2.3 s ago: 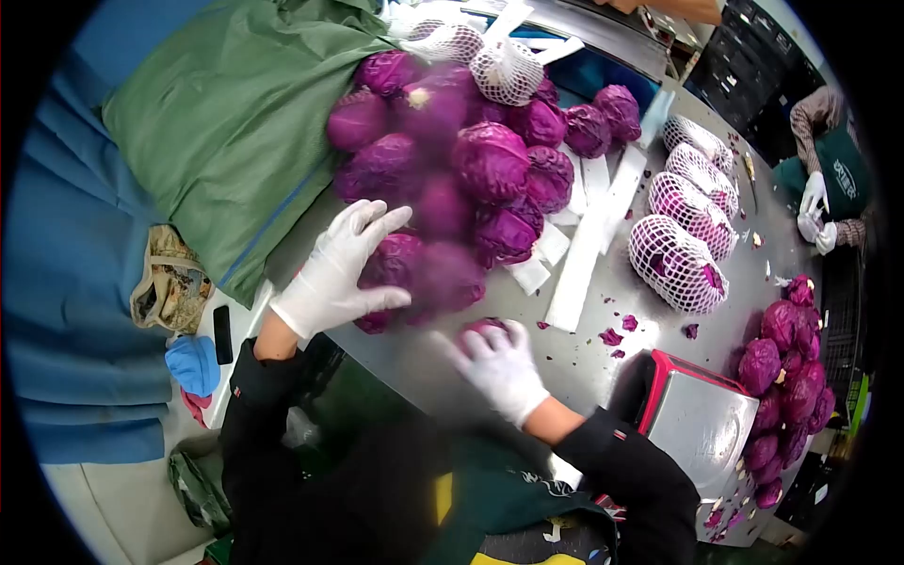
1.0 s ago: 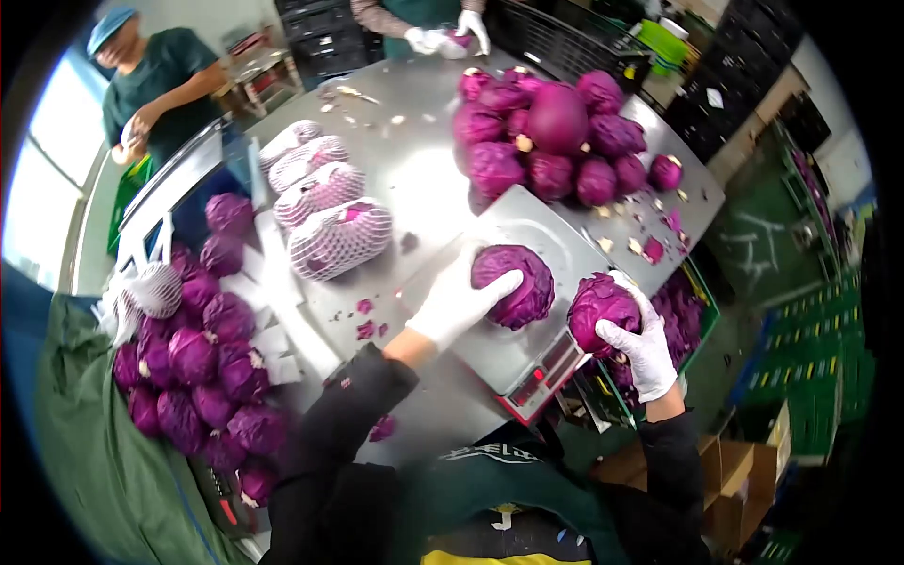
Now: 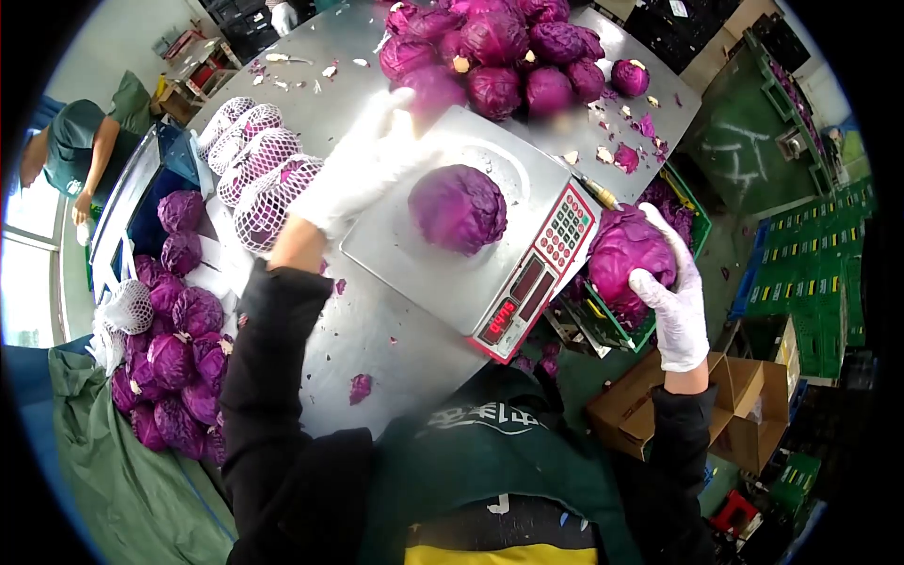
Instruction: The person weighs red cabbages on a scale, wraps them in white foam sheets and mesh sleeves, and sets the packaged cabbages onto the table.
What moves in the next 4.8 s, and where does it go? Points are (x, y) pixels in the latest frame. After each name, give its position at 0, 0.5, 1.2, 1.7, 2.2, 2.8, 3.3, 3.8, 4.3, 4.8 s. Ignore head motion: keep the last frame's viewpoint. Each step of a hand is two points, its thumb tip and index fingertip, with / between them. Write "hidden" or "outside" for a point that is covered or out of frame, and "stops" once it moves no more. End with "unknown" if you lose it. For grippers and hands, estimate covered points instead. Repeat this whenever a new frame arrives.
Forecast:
large red cabbage: (458, 208) (441, 230) (422, 205) (409, 220) (414, 213) stops
small red cabbage: (631, 258) (531, 206) (506, 196) (510, 212) (498, 197) (495, 183) stops
white foam mesh sleeve: (265, 305) (265, 305) (265, 305) (265, 305) (265, 305) (229, 266) (344, 212) (411, 314) (501, 358) (372, 333)
left hand: (436, 146)/(413, 99) (451, 265)/(401, 198) (430, 257)/(394, 180) (415, 268)/(374, 194) (365, 249)/(335, 199) (217, 281)/(207, 272) (286, 238)/(302, 227) (324, 209)/(315, 187) (348, 203)/(353, 220) (314, 193)/(333, 198)
right hand: (630, 278)/(648, 212) (512, 230)/(544, 173) (514, 221)/(524, 161) (492, 210)/(496, 166) (492, 197)/(495, 139) (515, 155)/(528, 119) (380, 207)/(374, 201) (428, 255)/(403, 254) (408, 243)/(403, 226) (438, 262)/(396, 263)

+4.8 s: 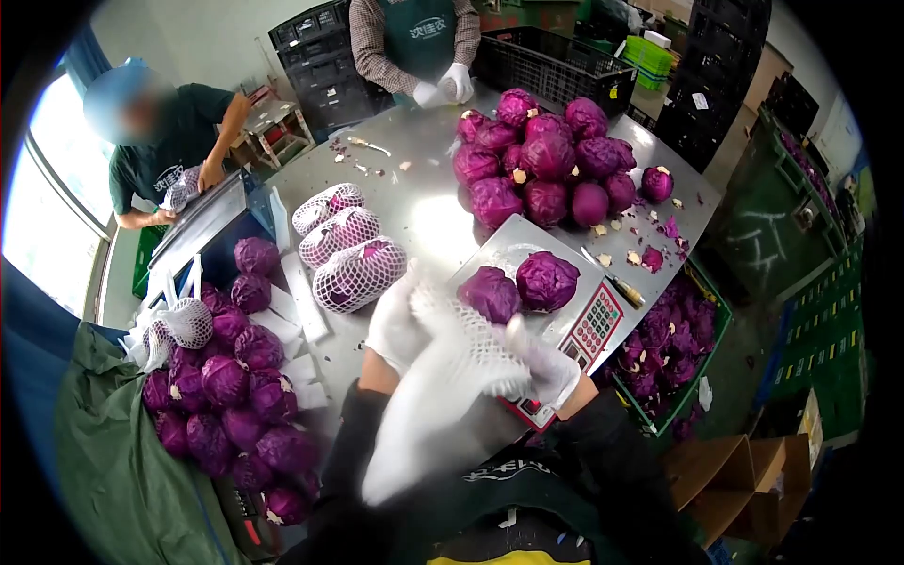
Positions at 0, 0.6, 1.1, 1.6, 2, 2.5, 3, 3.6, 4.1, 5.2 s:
large red cabbage: (489, 295) (489, 295) (492, 272) (495, 248) (518, 293) (517, 307) (508, 309) (413, 305) (351, 317) (321, 250)
small red cabbage: (547, 280) (547, 280) (547, 263) (546, 245) (558, 293) (571, 309) (569, 314) (486, 291) (397, 297) (359, 238)
white foam mesh sleeve: (445, 381) (515, 357) (515, 277) (518, 264) (536, 310) (541, 311) (538, 313) (452, 300) (375, 309) (340, 245)
mesh-wrapped cabbage pair: (359, 274) (359, 274) (359, 274) (359, 274) (359, 274) (359, 274) (359, 274) (359, 274) (359, 274) (329, 212)
mesh-wrapped cabbage pair: (339, 236) (339, 236) (339, 236) (339, 236) (339, 236) (339, 236) (339, 236) (339, 236) (339, 236) (311, 191)
left hand: (415, 268)/(431, 274) (452, 369)/(446, 374) (456, 262)/(466, 271) (474, 242)/(483, 231) (500, 324)/(514, 319) (498, 277)/(495, 262) (483, 265)/(473, 239) (417, 309)/(391, 276) (359, 330)/(322, 307) (316, 243)/(296, 247)
right hand: (513, 323)/(478, 326) (566, 339)/(580, 318) (574, 249)/(563, 250) (590, 242)/(580, 235) (591, 309)/(591, 307) (566, 302)/(568, 276) (614, 274)/(591, 260) (499, 252)/(483, 244) (385, 269)/(397, 266) (350, 211)/(348, 209)

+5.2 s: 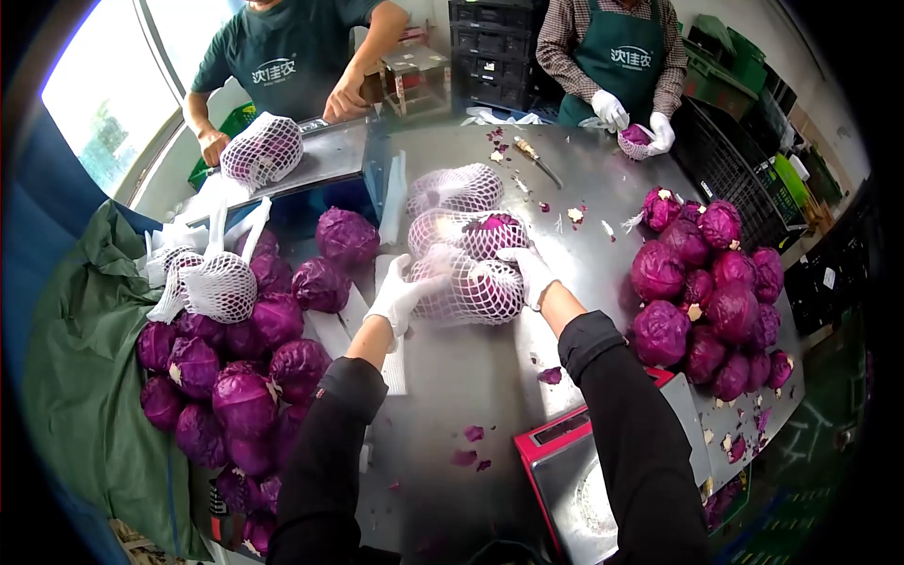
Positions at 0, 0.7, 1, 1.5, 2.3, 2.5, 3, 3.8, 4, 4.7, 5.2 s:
large red cabbage: (441, 284) (455, 296) stops
red cabbage: (244, 400) (244, 400) (244, 400) (228, 398) (661, 493) (665, 515) (670, 523) (670, 523) (670, 523) (643, 524) (489, 448)
white foam mesh sleeve: (391, 346) (391, 346) (391, 346) (391, 346) (384, 308) (359, 323) outside outside (650, 546) (632, 505) (494, 435)
left hand: (443, 282)/(408, 259) (459, 397)/(421, 360) (385, 502)/(363, 478) (283, 508)/(257, 495) (379, 354)/(378, 347) (334, 333)/(326, 314) (740, 503)/(751, 484) outside/(677, 542) (610, 564)/(627, 543) (620, 487)/(642, 474) (432, 459)/(458, 451)
right hand: (502, 252)/(497, 244) (533, 252)/(545, 236) (363, 438)/(341, 408) (240, 431)/(196, 373) (628, 517)/(700, 474) (626, 540)/(701, 501) (752, 524)/(749, 494) unknown

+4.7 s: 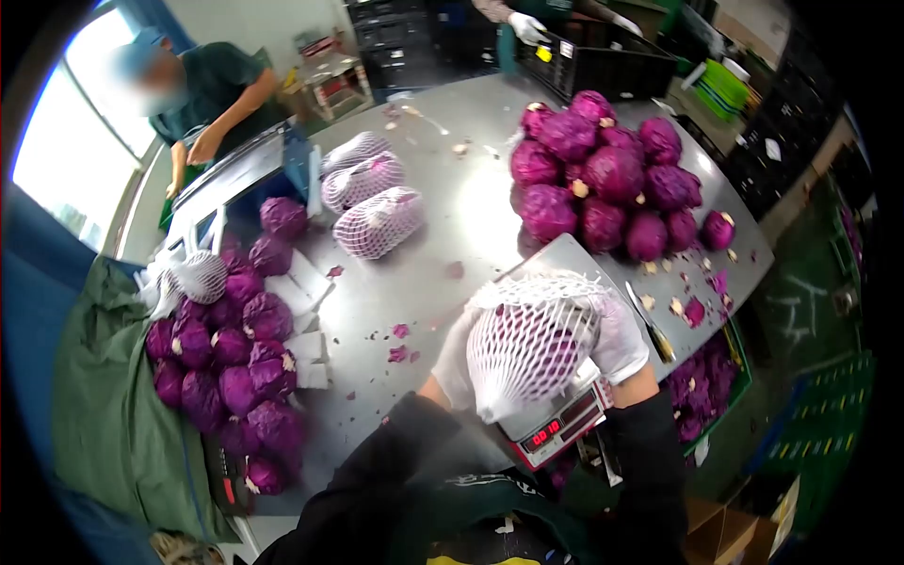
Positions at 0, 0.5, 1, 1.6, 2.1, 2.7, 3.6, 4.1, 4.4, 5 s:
red cabbage: (525, 347) (379, 309) (171, 281) (198, 270) stops
white foam mesh sleeve: (527, 343) (386, 307) (173, 280) (196, 272) stops
red cabbage: (267, 316) (267, 316) (267, 316) (265, 317) (270, 315) (409, 263) (565, 346) stops
white foam mesh sleeve: (308, 275) (308, 275) (308, 275) (308, 275) (308, 275) (309, 280) (263, 175) (545, 387) (489, 413) (514, 399)
left hand: (479, 309)/(514, 304) (333, 317)/(339, 297) (132, 279)/(144, 270) (182, 262)/(184, 264) (245, 317)/(236, 299) (296, 300)/(296, 287) (273, 203)/(237, 161) (554, 278)/(550, 257) (527, 249)/(537, 257) (523, 292)/(536, 294)
right hand: (576, 298)/(556, 284) (410, 321)/(400, 318) (303, 356)/(307, 361) (250, 325)/(256, 281) (259, 330)/(261, 285) (398, 252)/(414, 219) (561, 354)/(607, 299) (565, 284)/(560, 257) (560, 303)/(559, 313) (572, 313)/(569, 303)

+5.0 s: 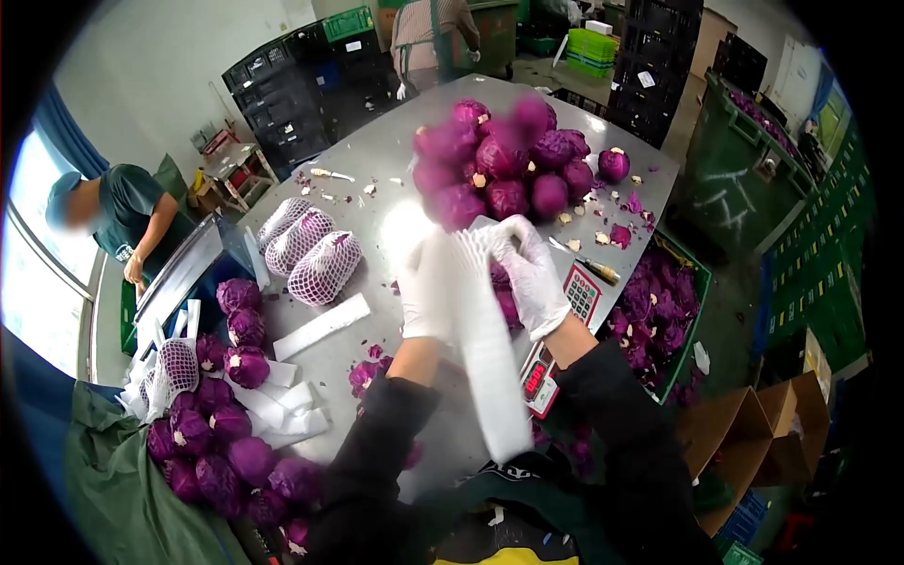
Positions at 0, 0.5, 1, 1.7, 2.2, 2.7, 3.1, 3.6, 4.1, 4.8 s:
red cabbage: (501, 290) (501, 290) (501, 290) (452, 333) (362, 365) (255, 359) (202, 338) (247, 284) stops
white foam mesh sleeve: (484, 339) (508, 276) (518, 331) (441, 339) (368, 358) (250, 356) (198, 338) (245, 287) stops
red cabbage with loose leaves: (370, 379) (370, 379) (370, 379) (370, 379) (370, 379) (370, 379) (370, 379) (373, 388) (372, 404) (360, 383)
red cabbage: (237, 297) (237, 297) (237, 297) (237, 297) (237, 297) (237, 297) (237, 297) (237, 297) (231, 295) (254, 269)
left hand: (447, 238)/(459, 238) (469, 288)/(493, 272) (468, 333)/(457, 322) (411, 308)/(436, 291) (316, 355)/(333, 337) (241, 385)/(229, 364) (171, 336)/(177, 334) (173, 339)/(169, 353) (258, 293)/(235, 272) (241, 261)/(232, 251)
right hand: (491, 241)/(486, 236) (608, 211)/(551, 192) (551, 307)/(566, 277) (463, 258)/(451, 267) (348, 250)/(318, 269) (297, 384)/(294, 392) (310, 379)/(311, 384) (352, 392)/(347, 359) (363, 421)/(335, 387) (347, 395)/(340, 355)

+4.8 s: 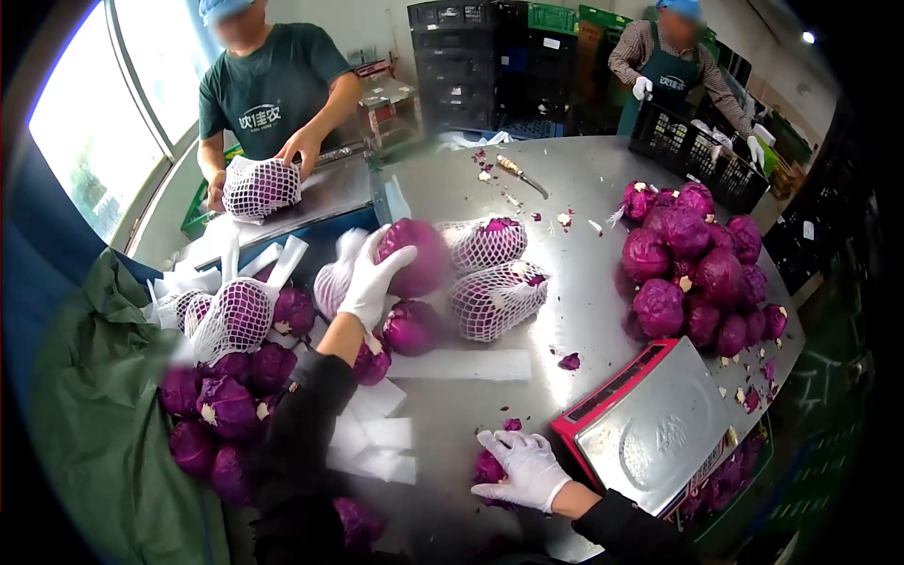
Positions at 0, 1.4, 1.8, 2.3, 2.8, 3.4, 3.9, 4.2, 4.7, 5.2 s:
red cabbage with loose leaves: (494, 470) (504, 472) (504, 472) (504, 472) (504, 472) (504, 472) (504, 472) (504, 472) (504, 472) (494, 495)
red cabbage: (411, 257) (649, 438) (633, 434) (633, 434) (633, 434) (633, 434) (639, 466) (606, 485) (309, 329) (308, 290)
white foam mesh sleeve: (459, 364) (558, 351) (696, 525) (618, 536) (643, 506) (652, 465) (643, 467) (616, 478) (309, 324) (304, 287)
left hand: (413, 252)/(398, 224) (587, 315)/(591, 281) (725, 417)/(729, 387) (735, 433)/(727, 430) (683, 393)/(700, 416) (590, 461)/(589, 454) (647, 431)/(658, 422) (559, 445)/(591, 437) (271, 327)/(286, 305) (285, 250)/(269, 258)
right hand: (480, 485)/(488, 432) (655, 474)/(679, 420) (748, 434)/(741, 406) (733, 445)/(727, 435) (741, 494)/(716, 475) (690, 454)/(709, 427) (694, 438)/(686, 427) (666, 410)/(650, 401) (500, 439)/(510, 412) (477, 521)/(501, 461)

